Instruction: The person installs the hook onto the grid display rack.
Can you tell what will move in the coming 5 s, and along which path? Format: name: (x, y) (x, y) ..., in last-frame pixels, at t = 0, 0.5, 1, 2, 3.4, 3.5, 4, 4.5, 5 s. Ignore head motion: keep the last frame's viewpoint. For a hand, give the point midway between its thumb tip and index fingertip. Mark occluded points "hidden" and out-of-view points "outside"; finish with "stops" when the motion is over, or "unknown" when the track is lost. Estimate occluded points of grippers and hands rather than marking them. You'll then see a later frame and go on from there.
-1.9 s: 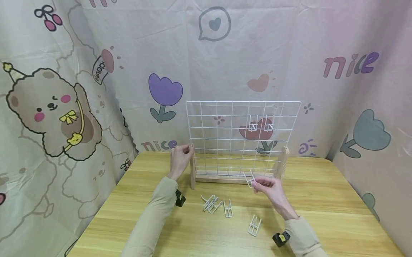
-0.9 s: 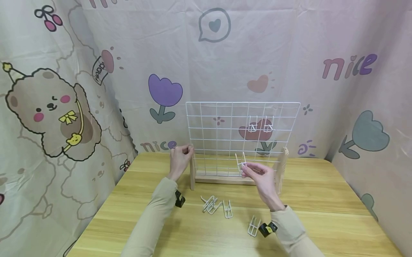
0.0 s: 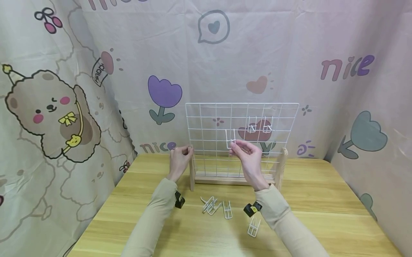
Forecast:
white wire hook: (231, 141) (227, 129) (225, 123) (224, 122) (224, 126) stops
right hand: (229, 145) (224, 134) (221, 127) (221, 125) (222, 131) (222, 131) (226, 140) (236, 178) (249, 216)

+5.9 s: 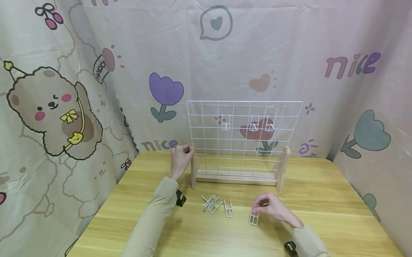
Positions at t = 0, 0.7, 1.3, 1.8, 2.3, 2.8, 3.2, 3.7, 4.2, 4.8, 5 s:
white wire hook: (254, 216) (253, 209) (253, 209) (253, 209) (252, 209) (252, 209) (252, 209) (252, 208) (251, 207) (248, 200) (246, 198)
right hand: (250, 214) (249, 204) (250, 204) (250, 207) (250, 208) (251, 211) (251, 213) (251, 213) (249, 213) (247, 206) (245, 204)

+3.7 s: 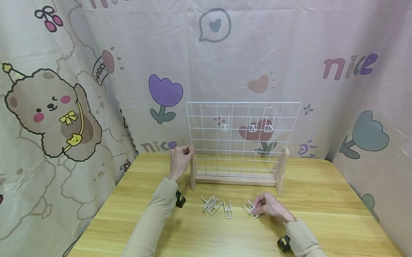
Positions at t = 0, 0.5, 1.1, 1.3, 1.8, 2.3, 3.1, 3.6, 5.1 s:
white wire hook: (251, 209) (250, 208) (247, 201) (245, 199) (242, 191) (234, 180) (225, 155) (216, 141) (209, 120)
right hand: (250, 214) (249, 214) (246, 207) (244, 205) (240, 196) (232, 185) (222, 160) (213, 146) (206, 125)

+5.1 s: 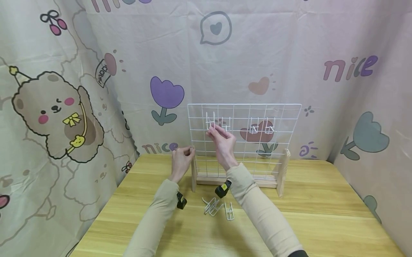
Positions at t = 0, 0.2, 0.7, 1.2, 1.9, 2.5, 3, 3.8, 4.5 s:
white wire hook: (229, 212) (229, 212) (229, 212) (229, 212) (229, 212) (229, 212) (229, 211) (249, 213) (249, 213)
right hand: (207, 126) (207, 129) (207, 132) (208, 133) (215, 156) (225, 204) (227, 209) (248, 211) (249, 214)

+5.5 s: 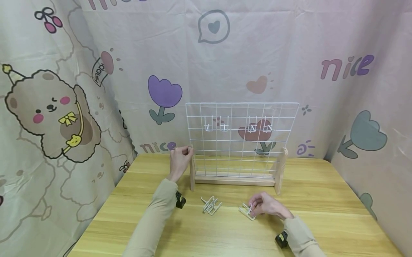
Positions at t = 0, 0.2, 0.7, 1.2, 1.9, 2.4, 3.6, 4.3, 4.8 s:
white wire hook: (247, 211) (247, 211) (248, 212) (248, 211) (248, 208) (249, 198) (263, 177) (274, 162) (279, 153)
right hand: (248, 214) (248, 214) (249, 217) (248, 216) (249, 212) (249, 203) (263, 181) (274, 166) (278, 157)

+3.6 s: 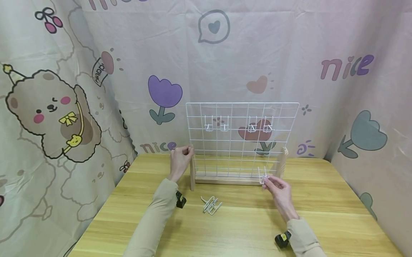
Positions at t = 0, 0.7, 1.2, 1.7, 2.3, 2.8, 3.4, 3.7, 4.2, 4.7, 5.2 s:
white wire hook: (263, 177) (274, 161) (279, 153) (280, 147) (280, 146) (280, 147) stops
right hand: (263, 181) (274, 165) (278, 156) (280, 151) (280, 149) (280, 150) (279, 152) (279, 154) (265, 168) (217, 199) (210, 204)

